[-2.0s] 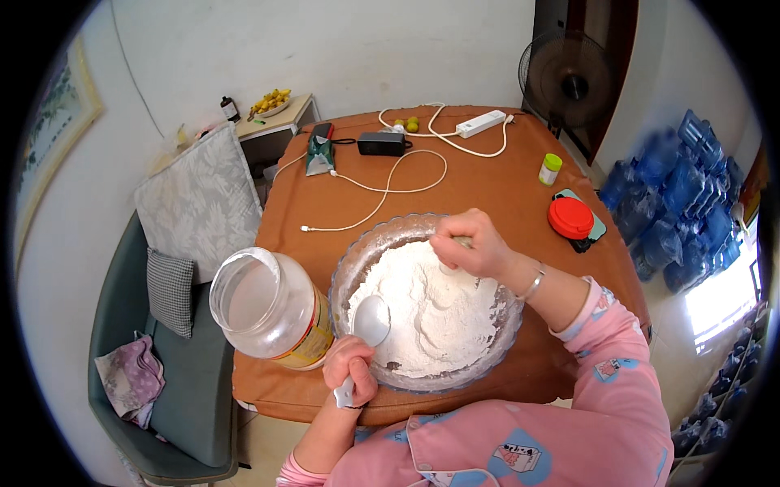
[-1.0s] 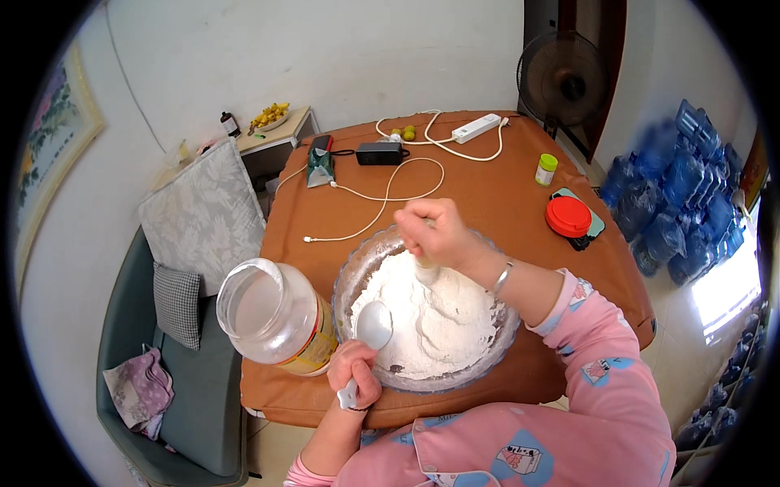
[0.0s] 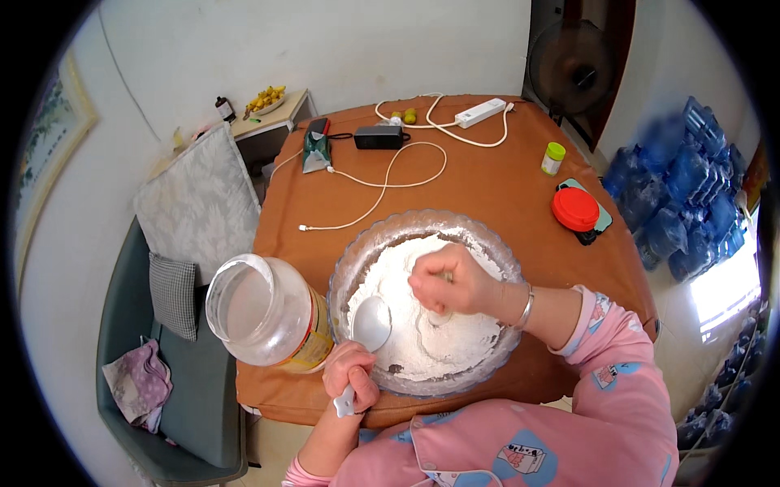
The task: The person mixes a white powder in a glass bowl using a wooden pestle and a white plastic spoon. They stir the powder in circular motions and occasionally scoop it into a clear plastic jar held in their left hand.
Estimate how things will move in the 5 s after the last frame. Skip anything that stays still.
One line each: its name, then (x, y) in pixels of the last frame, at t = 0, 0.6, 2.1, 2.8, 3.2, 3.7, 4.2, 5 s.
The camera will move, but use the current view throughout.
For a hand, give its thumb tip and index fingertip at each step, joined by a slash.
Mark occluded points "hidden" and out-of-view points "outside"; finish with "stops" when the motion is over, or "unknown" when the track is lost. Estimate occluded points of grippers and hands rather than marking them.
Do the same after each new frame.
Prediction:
wooden pestle: (441, 297) (417, 258) (421, 251) (422, 258) (401, 253) (423, 248) (425, 262) (424, 269)
right hand: (410, 276)/(432, 297) (391, 250)/(404, 259) (400, 208)/(410, 233) (392, 221)/(407, 242) (379, 221)/(390, 243) (399, 204)/(410, 230) (390, 232)/(403, 252) (391, 231)/(408, 256)

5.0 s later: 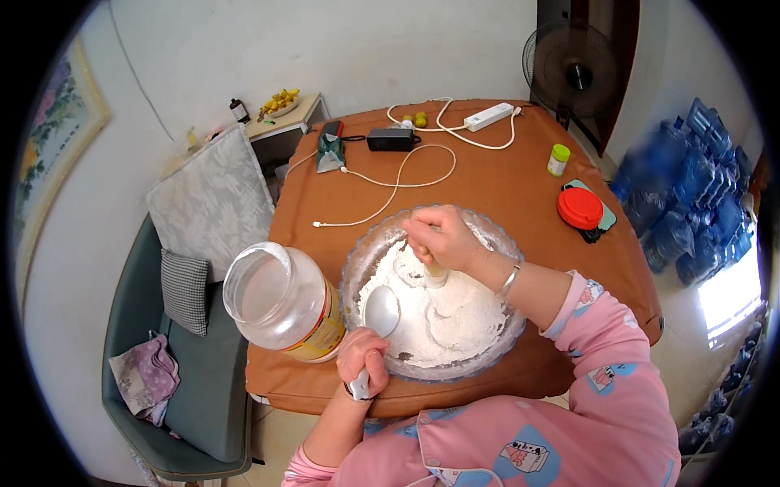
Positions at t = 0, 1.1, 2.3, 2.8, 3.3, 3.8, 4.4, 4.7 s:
wooden pestle: (435, 261) (443, 233) (460, 250) (500, 264) (426, 259) (431, 265) (417, 271) (444, 265)
right hand: (405, 224)/(420, 248) (420, 201)/(431, 222) (437, 240)/(452, 245) (492, 247)/(504, 261) (400, 249)/(413, 258) (406, 258)/(419, 267) (392, 262)/(409, 275) (411, 245)/(426, 261)

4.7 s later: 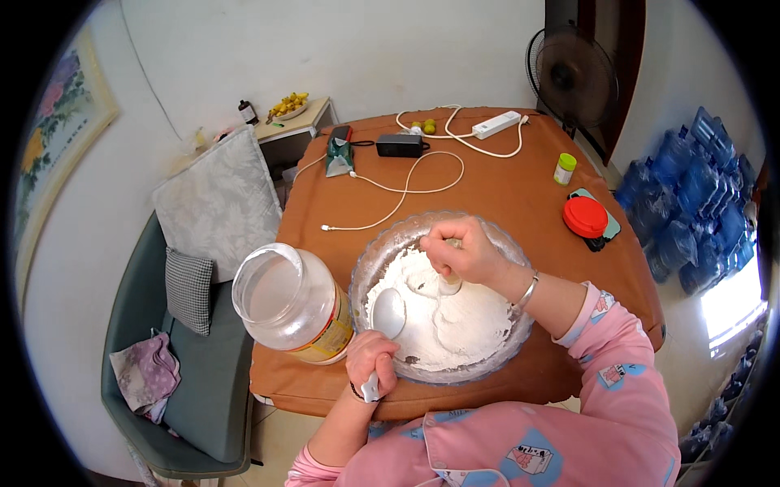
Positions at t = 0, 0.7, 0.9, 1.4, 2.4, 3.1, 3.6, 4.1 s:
wooden pestle: (451, 270) (441, 267) (426, 272) (422, 276) (434, 255) (440, 268) (414, 269) (424, 281)
left hand: (388, 350)/(391, 347) (385, 351)/(389, 349) (387, 350)/(390, 348) (382, 354)/(388, 350) (382, 352)/(387, 349) (383, 353)/(387, 351) (381, 357)/(387, 352) (367, 357)/(377, 348)
right hand: (419, 250)/(433, 266) (410, 227)/(416, 246) (400, 241)/(407, 259) (390, 252)/(396, 260) (410, 200)/(413, 223) (407, 230)/(417, 253) (392, 247)/(400, 261) (395, 260)/(406, 273)

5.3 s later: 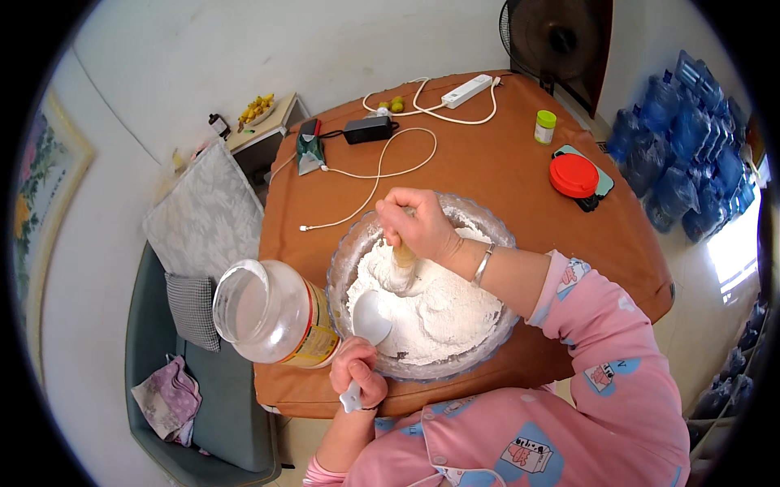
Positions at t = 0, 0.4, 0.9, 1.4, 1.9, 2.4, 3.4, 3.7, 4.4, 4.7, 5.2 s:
wooden pestle: (405, 253) (406, 250) (394, 258) (395, 275) (410, 250) (417, 242) (393, 270) (401, 262) (410, 247) (399, 283) (409, 249)
left hand: (357, 363)/(366, 350) (363, 359)/(371, 349) (366, 363)/(374, 355) (365, 363)/(375, 353) (366, 361)/(374, 352) (370, 361)/(379, 352) stops
right hand: (378, 209)/(388, 228) (366, 207)/(380, 223) (360, 238)/(388, 258) (357, 264)/(388, 275) (372, 205)/(400, 235) (392, 177)/(402, 207) (352, 260)/(385, 270) (359, 235)/(389, 261) (373, 193)/(393, 224) (351, 267)/(388, 283) (374, 192)/(393, 224)

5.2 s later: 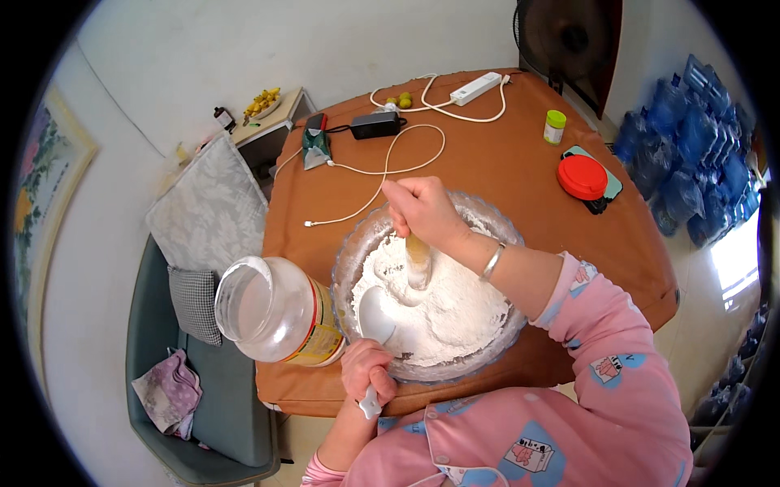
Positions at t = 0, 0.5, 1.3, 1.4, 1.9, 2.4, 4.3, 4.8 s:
wooden pestle: (417, 250) (404, 283) (410, 273) (414, 264) (423, 255) (418, 307) (492, 236) (492, 236)
white plastic spoon: (375, 342) (375, 344) (374, 344) (373, 341) (376, 308) (347, 306) (466, 292) (491, 300)
left hand: (379, 363)/(385, 358) (380, 364)/(387, 359) (376, 363)/(384, 357) (377, 356)/(385, 352) (400, 321)/(409, 312) (368, 302)/(374, 297) (297, 373)/(277, 368) (284, 338)/(256, 344)
right hand: (383, 190)/(402, 224) (351, 257)/(382, 270) (361, 225)/(386, 252) (369, 208)/(391, 236) (391, 190)/(406, 225) (365, 266)/(396, 290) (478, 309)/(473, 303) (500, 302)/(500, 301)

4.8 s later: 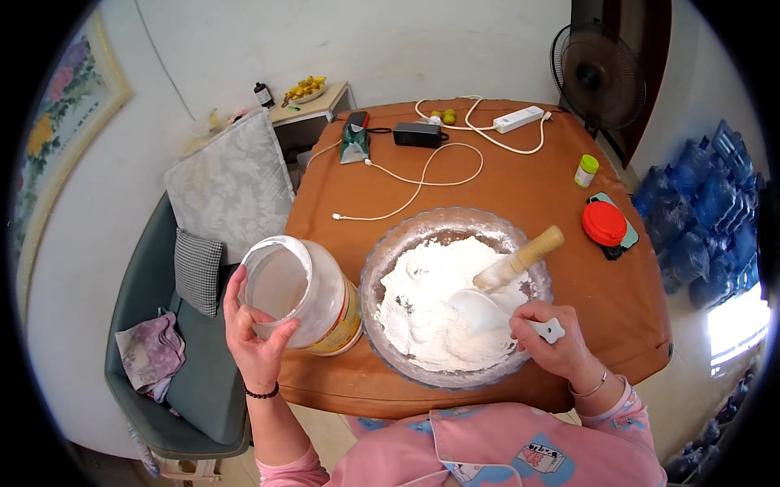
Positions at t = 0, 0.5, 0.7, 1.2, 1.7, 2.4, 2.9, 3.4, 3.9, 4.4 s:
white plastic spoon: (508, 320) (528, 293) (495, 273) (362, 326) (514, 317) (516, 309) (384, 336) (526, 320) (517, 329) (462, 278)
clear plastic jar with yellow label: (303, 297) (314, 304) (312, 304) (304, 313) (309, 316) (318, 318) stops
left hand: (301, 321)/(269, 322) (341, 347)/(299, 311) (343, 340)/(284, 270) (364, 344)/(277, 287) (339, 358)/(293, 323) (351, 357)/(278, 282) (347, 349)/(281, 268) (369, 346)/(300, 301) (370, 339)/(291, 277) (364, 344)/(286, 267)
right hand: (516, 324)/(516, 323) (559, 277)/(545, 286) (542, 253)/(521, 264) (410, 367)/(386, 362) (527, 324)/(524, 322) (542, 293)/(530, 303) (419, 363)/(413, 360) (534, 336)/(535, 334) (525, 329)/(522, 332) (498, 284)/(483, 287)

